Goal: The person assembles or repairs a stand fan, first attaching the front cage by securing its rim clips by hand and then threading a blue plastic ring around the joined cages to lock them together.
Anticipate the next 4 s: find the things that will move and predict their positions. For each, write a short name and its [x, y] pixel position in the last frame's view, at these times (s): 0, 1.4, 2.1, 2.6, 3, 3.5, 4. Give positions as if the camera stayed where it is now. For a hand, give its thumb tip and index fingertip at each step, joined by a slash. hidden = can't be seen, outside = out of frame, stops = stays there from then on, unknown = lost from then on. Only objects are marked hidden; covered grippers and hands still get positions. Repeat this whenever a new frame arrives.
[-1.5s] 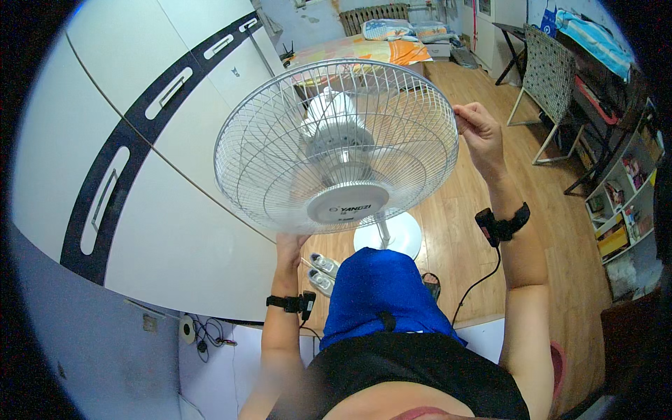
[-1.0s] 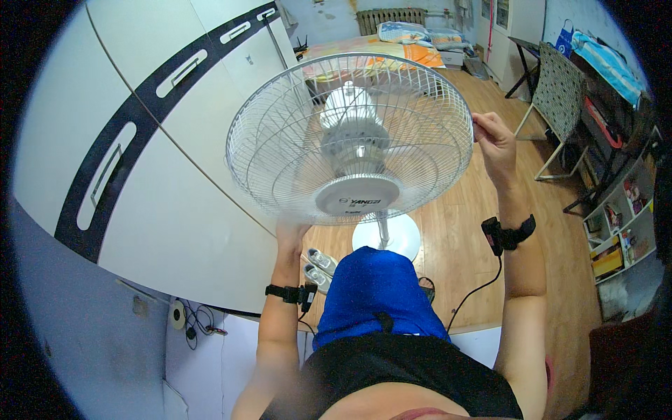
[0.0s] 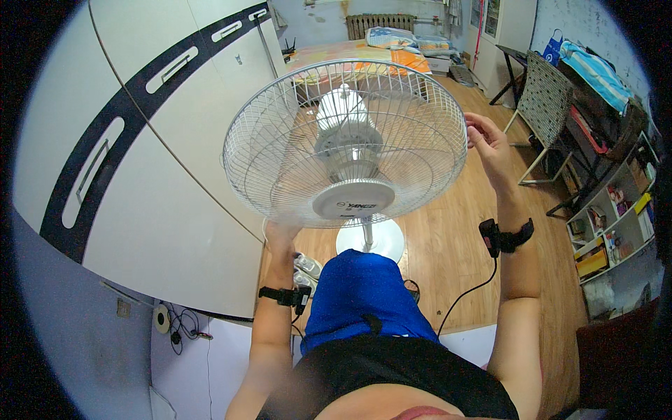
stand fan head with wire cage: [345, 145] [349, 150] [340, 155] [336, 157] [340, 155] [344, 151] [335, 158]
left hand: [287, 212]/[284, 206] [303, 210]/[303, 202] [298, 209]/[297, 203] [297, 212]/[296, 208] [302, 211]/[301, 210] [301, 210]/[300, 208] [286, 219]/[290, 217]
right hand: [470, 128]/[464, 116] [370, 67]/[360, 46] [333, 69]/[338, 63] [350, 57]/[349, 56] [350, 67]/[342, 64] [371, 47]/[366, 44] [376, 57]/[355, 47]

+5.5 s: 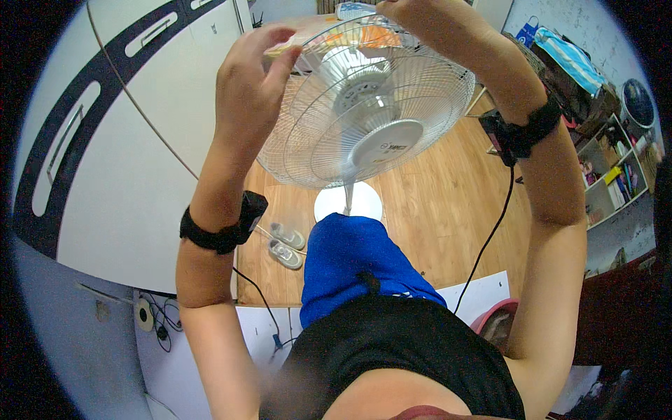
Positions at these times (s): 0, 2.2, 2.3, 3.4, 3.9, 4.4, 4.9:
stand fan head with wire cage: [365, 105] [400, 148] [396, 130] [353, 122] stops
blue thread spool: [277, 341] [277, 341] [277, 341] [295, 309] [383, 229] [423, 224] [437, 229]
left hand: [296, 47]/[289, 31] [286, 345]/[268, 333] [226, 304]/[210, 289] [296, 308]/[290, 305] [380, 232]/[377, 225] [421, 226]/[418, 222] [439, 224]/[435, 222]

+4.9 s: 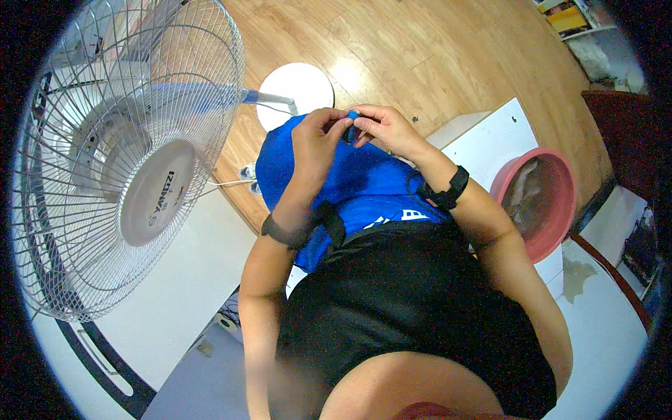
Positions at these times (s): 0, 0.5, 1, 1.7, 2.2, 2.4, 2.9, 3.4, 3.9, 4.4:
blue thread spool: [352, 124] [349, 128] [345, 134] [340, 139] [329, 148] [334, 154] [333, 146] [336, 136] [335, 138] [342, 137]
left hand: [347, 119]/[343, 116] [321, 114]/[322, 113] [283, 120]/[289, 119] [319, 135]/[325, 134] [311, 144]/[318, 142] [317, 151]/[322, 146] [312, 148]/[318, 145] [319, 142]/[322, 140] stops
right hand: [353, 122]/[342, 116] [348, 127]/[339, 121] [340, 135]/[332, 132] [331, 130]/[334, 134] [363, 94]/[364, 104] [366, 87]/[366, 97] [347, 125]/[343, 110] [333, 134]/[334, 135] [334, 140]/[330, 130] [340, 129]/[340, 130]

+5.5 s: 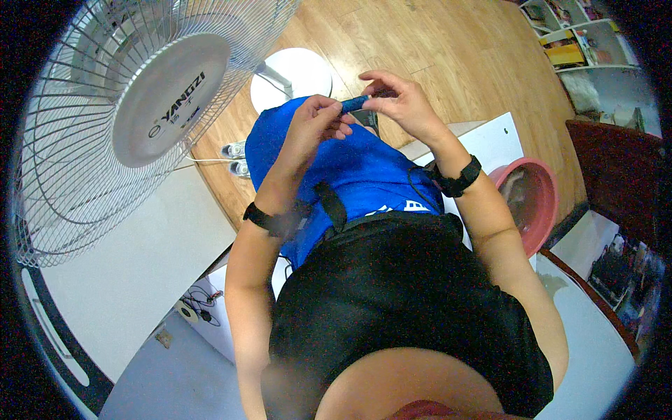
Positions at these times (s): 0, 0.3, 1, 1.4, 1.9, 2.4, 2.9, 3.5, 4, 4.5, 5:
blue thread spool: [354, 104] [360, 99] [367, 96] [369, 93] [366, 97] [367, 99] [363, 104] [362, 95] [358, 99] [360, 103] [359, 105]
left hand: [338, 102]/[341, 105] [345, 99]/[346, 102] [348, 96]/[353, 103] [341, 92]/[333, 88] [358, 97]/[357, 97] [347, 89]/[350, 94] [360, 95]/[358, 98] [363, 99]/[362, 92] [355, 93]/[368, 88] [353, 94]/[371, 96] [355, 98]/[369, 100]
right hand: [367, 104]/[361, 82] [371, 100]/[369, 91] [377, 95]/[369, 86] [382, 84]/[379, 89] [375, 86]/[371, 92] [377, 86]/[368, 87] [368, 93]/[366, 93] [366, 93]/[369, 97] [373, 88]/[372, 78] [365, 95]/[364, 86] [365, 101]/[365, 96]

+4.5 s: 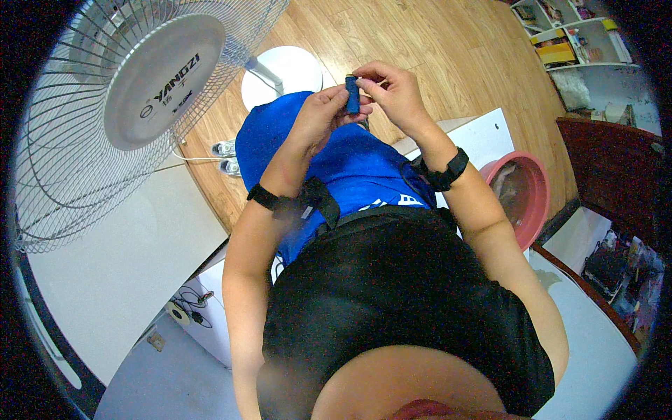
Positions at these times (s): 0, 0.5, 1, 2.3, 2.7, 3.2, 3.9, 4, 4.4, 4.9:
blue thread spool: [353, 94] [352, 97] [355, 97] [287, 121] [272, 136] [274, 139] [295, 158] [284, 169] [256, 197] [264, 269]
left hand: [346, 86]/[363, 88] [348, 89]/[361, 92] [348, 87]/[360, 89] [287, 123]/[292, 116] [276, 133]/[284, 128] [287, 133]/[283, 120] [301, 155]/[300, 153] [293, 165]/[287, 161] [266, 180]/[266, 182] [269, 271]/[261, 269]
right hand: [358, 86]/[357, 77] [358, 92]/[358, 87] [365, 87]/[364, 86] [408, 55]/[404, 55] [398, 60]/[400, 64] [300, 149]/[290, 132] [314, 120]/[331, 137] [314, 128]/[333, 143] [302, 189]/[321, 196] [345, 99]/[351, 123]

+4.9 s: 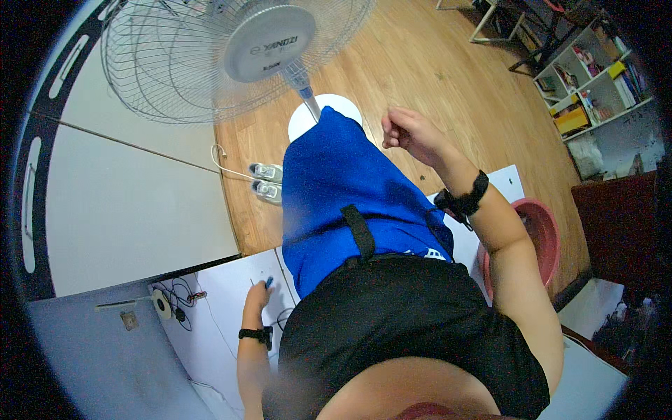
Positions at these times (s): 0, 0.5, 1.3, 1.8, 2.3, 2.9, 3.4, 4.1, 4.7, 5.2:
blue thread spool: [268, 283] [276, 305] hidden hidden hidden hidden hidden hidden hidden hidden
left hand: [272, 287]/[264, 284] [310, 162]/[305, 145] [371, 103]/[377, 97] [373, 113]/[363, 93] [364, 103]/[360, 95] [291, 112]/[288, 104] [280, 100]/[280, 95] [274, 95]/[273, 90] stops
right hand: [390, 109]/[392, 128] [369, 114]/[371, 135] [381, 92]/[377, 113] [378, 97]/[375, 108] [373, 105]/[370, 113] [357, 69]/[354, 76] [344, 55]/[344, 61] [337, 48]/[336, 52] stops

